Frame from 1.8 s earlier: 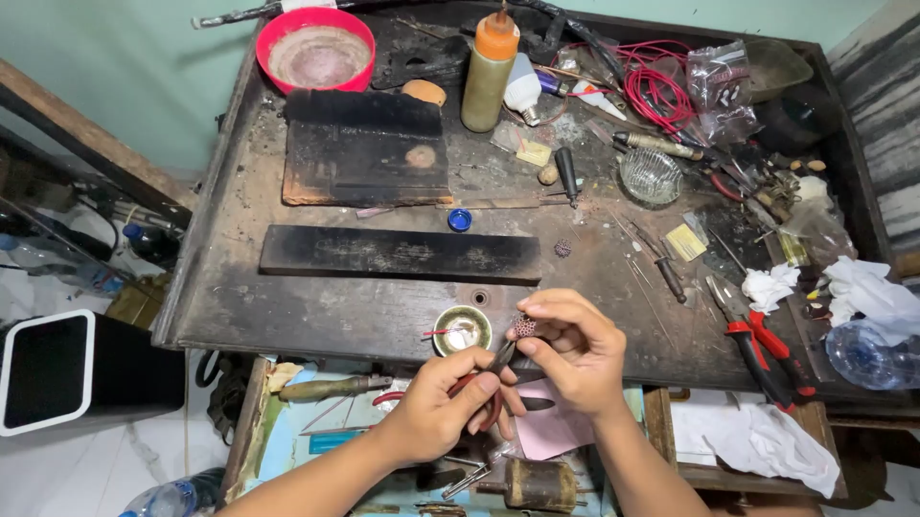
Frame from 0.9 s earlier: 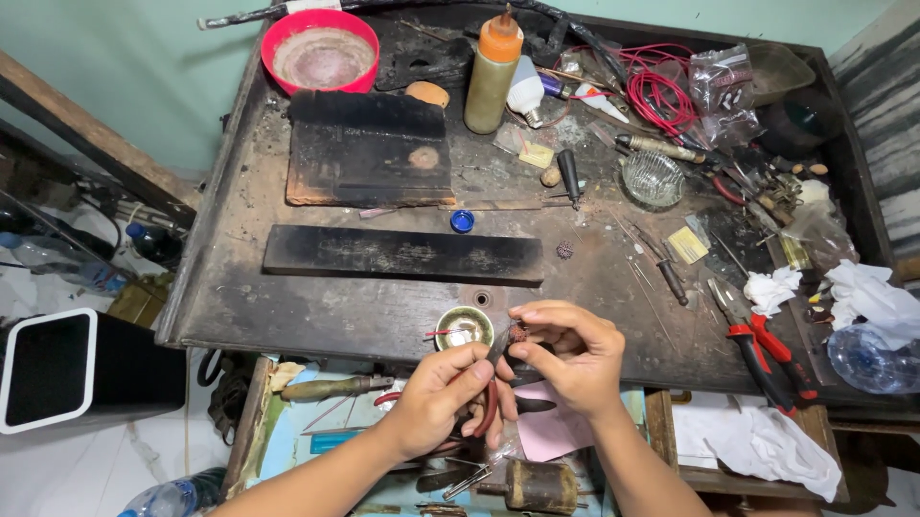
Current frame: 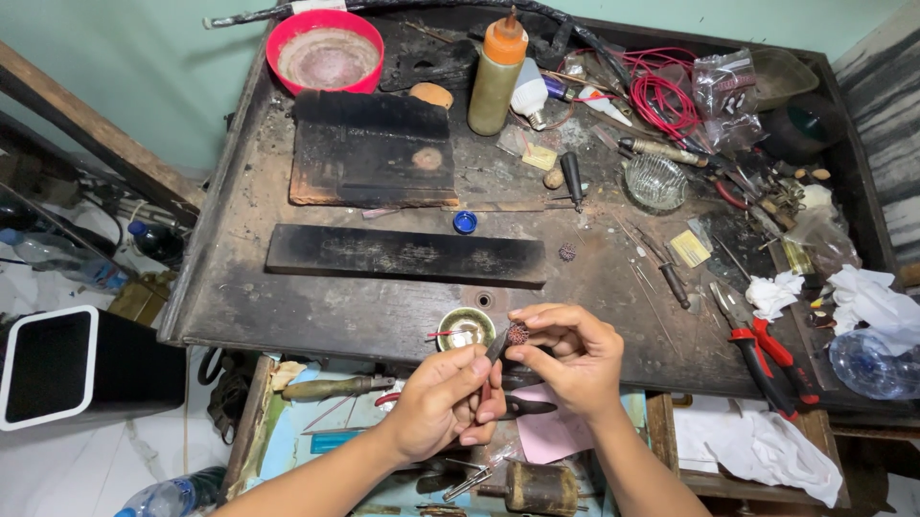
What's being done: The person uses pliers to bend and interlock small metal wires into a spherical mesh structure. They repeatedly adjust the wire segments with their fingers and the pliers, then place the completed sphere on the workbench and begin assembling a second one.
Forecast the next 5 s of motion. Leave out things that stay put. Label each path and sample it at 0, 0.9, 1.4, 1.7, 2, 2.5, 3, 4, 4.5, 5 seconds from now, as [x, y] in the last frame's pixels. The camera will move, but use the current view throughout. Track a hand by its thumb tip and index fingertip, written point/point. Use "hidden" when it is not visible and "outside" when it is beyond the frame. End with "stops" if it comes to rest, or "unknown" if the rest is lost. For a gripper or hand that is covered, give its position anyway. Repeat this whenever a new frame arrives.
left hand: [487, 362]/[493, 386] [500, 375]/[515, 391] [495, 372]/[508, 388] [495, 373]/[503, 392] [494, 371]/[498, 394] [493, 370]/[510, 387] [496, 373]/[510, 389] [497, 371]/[514, 389] [496, 376]/[512, 393] [494, 377]/[501, 399]
right hand: [509, 352]/[528, 327] [532, 337]/[528, 320] [517, 345]/[529, 323] [518, 348]/[532, 323] [516, 347]/[532, 322] [517, 343]/[532, 312] [518, 338]/[529, 310] [524, 332]/[519, 313] [521, 339]/[516, 328] [518, 339]/[512, 332]

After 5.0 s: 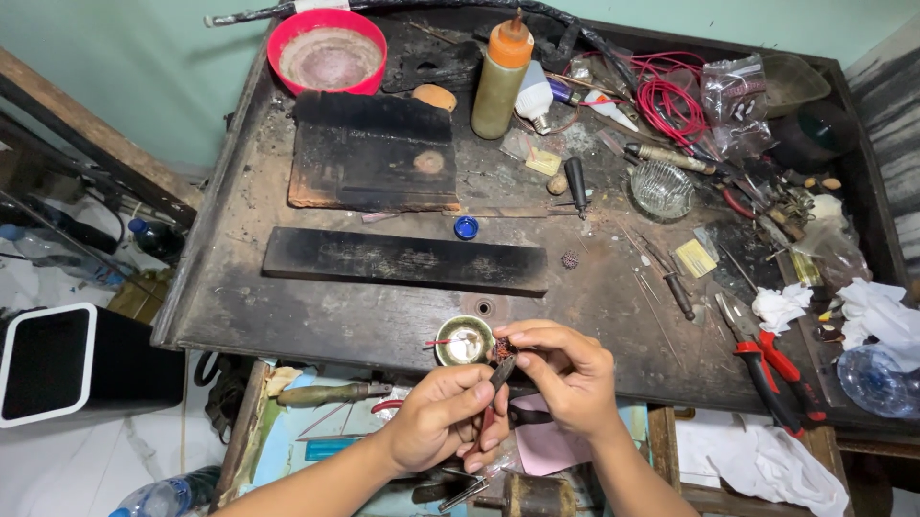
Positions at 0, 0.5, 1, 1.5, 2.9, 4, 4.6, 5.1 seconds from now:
small copper wire mesh ball: [502, 350] [502, 350] [505, 351] [512, 341] [519, 345] [508, 361] [512, 354] [522, 343]
left hand: [492, 390]/[499, 413] [494, 388]/[500, 411] [495, 388]/[503, 410] [495, 390]/[513, 401] [495, 394]/[510, 396] [492, 397]/[502, 410] [495, 396]/[510, 403] [491, 380]/[509, 394]
right hand: [517, 351]/[512, 344] [517, 353]/[510, 342] [519, 352]/[507, 339] [522, 352]/[520, 334] [526, 355]/[528, 339] [520, 361]/[511, 346] [521, 359]/[516, 344] [521, 355]/[532, 331]

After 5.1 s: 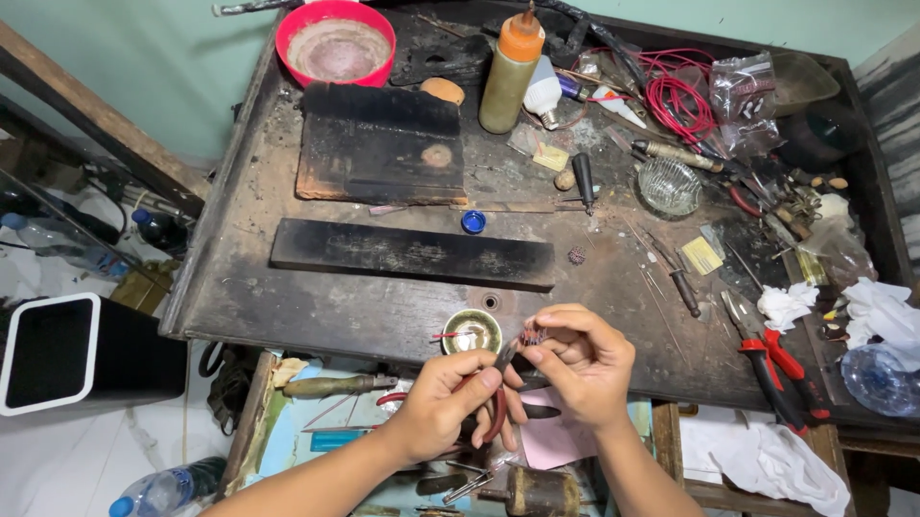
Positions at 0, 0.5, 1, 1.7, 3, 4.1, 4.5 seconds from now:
right hand: [529, 350]/[540, 325] [523, 350]/[544, 319] [525, 350]/[528, 335] [515, 353]/[519, 342] [517, 346]/[531, 325] stops

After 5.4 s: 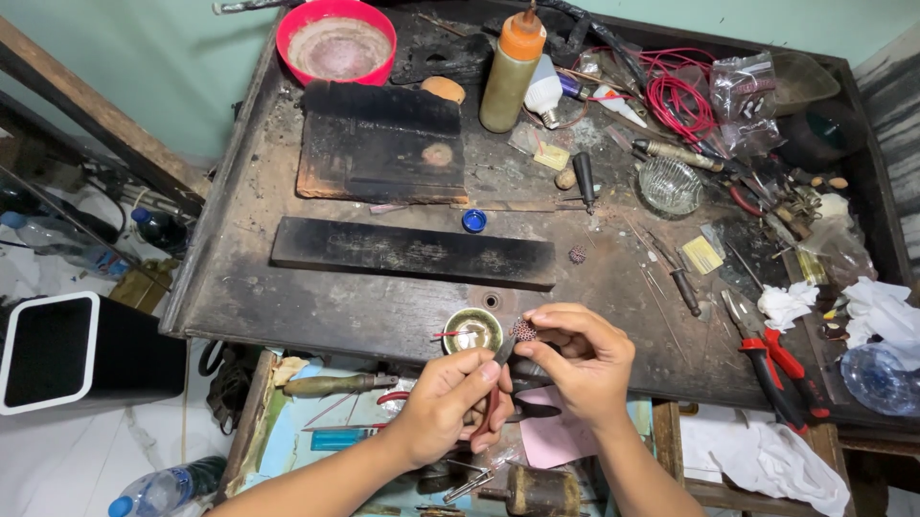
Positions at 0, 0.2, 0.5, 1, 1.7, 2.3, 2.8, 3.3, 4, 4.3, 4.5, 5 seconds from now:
small red-handled pliers: [494, 375] [494, 374] [495, 375] [497, 373] [498, 372] [506, 387] [516, 452] stops
small copper wire mesh ball: [523, 330] [523, 330] [524, 330] [524, 327] [525, 328] [532, 320] [551, 307] [550, 308] [588, 301] [603, 298] stops
long dark metal shears: [532, 409] [532, 409] [532, 409] [532, 409] [532, 409] [532, 409] [532, 409] [512, 412] [572, 412] [577, 370] stops
left hand: [499, 367]/[504, 391] [497, 366]/[503, 393] [499, 368]/[508, 392] [499, 368]/[512, 389] [499, 368]/[511, 389] [507, 384]/[515, 401] [518, 466]/[493, 458] [444, 413]/[457, 415] [473, 446]/[464, 425] [511, 415]/[492, 414] stops
right hand: [517, 345]/[534, 325] [517, 345]/[534, 325] [517, 344]/[534, 322] [519, 343]/[534, 313] [520, 344]/[548, 313] [526, 333]/[546, 314] [544, 320]/[563, 299] [547, 320]/[565, 297] [585, 312]/[595, 292] [600, 312]/[611, 293] stops

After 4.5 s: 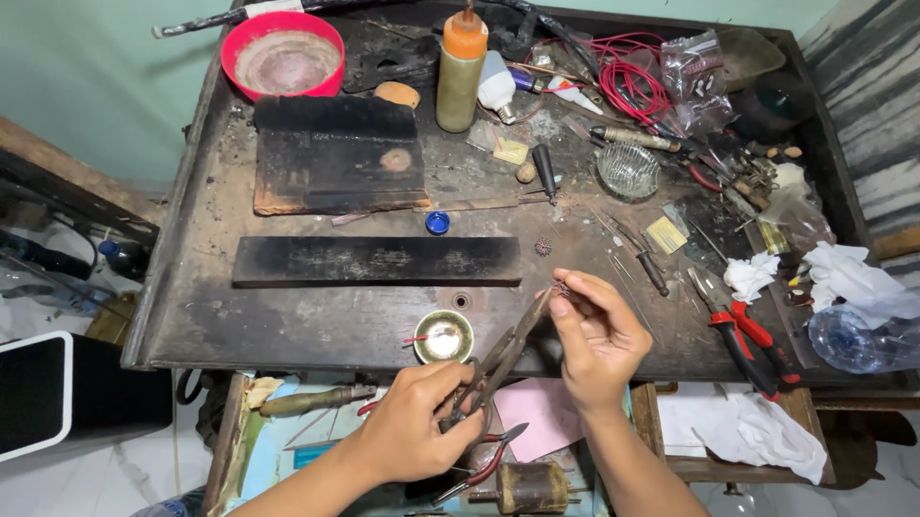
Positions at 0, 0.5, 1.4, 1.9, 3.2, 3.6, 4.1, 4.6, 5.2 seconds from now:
left hand: [480, 412]/[460, 410] [480, 410]/[458, 410] [476, 404]/[466, 405] [481, 407]/[468, 416] [478, 405]/[470, 407] [477, 409]/[475, 407] [479, 409]/[468, 410] [476, 408]/[472, 407] [479, 409]/[492, 397]

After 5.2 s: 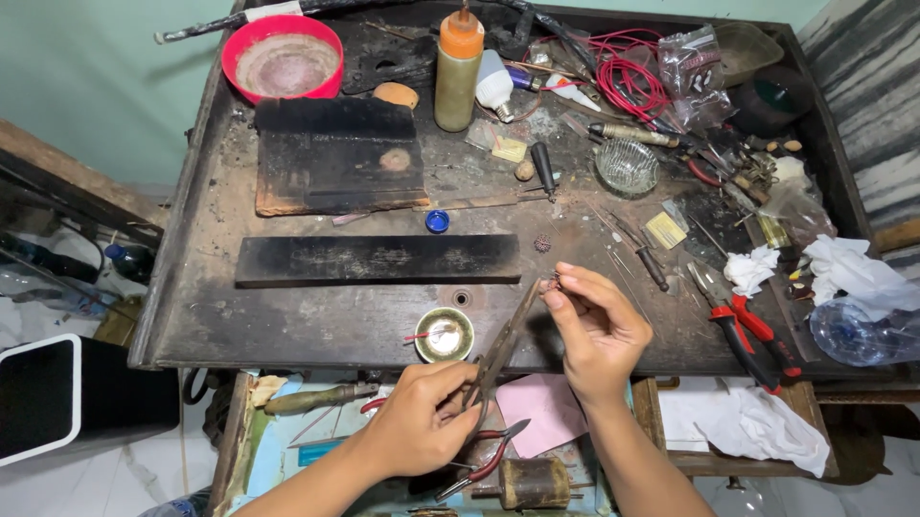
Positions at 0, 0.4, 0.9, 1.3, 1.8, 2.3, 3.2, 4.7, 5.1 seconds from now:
left hand: [479, 404]/[491, 392] [480, 406]/[485, 402] [479, 404]/[476, 408] [493, 403]/[486, 405] [493, 404]/[478, 406] [484, 407]/[478, 411] [478, 406]/[472, 406] [479, 406]/[478, 404] [479, 404]/[478, 402]

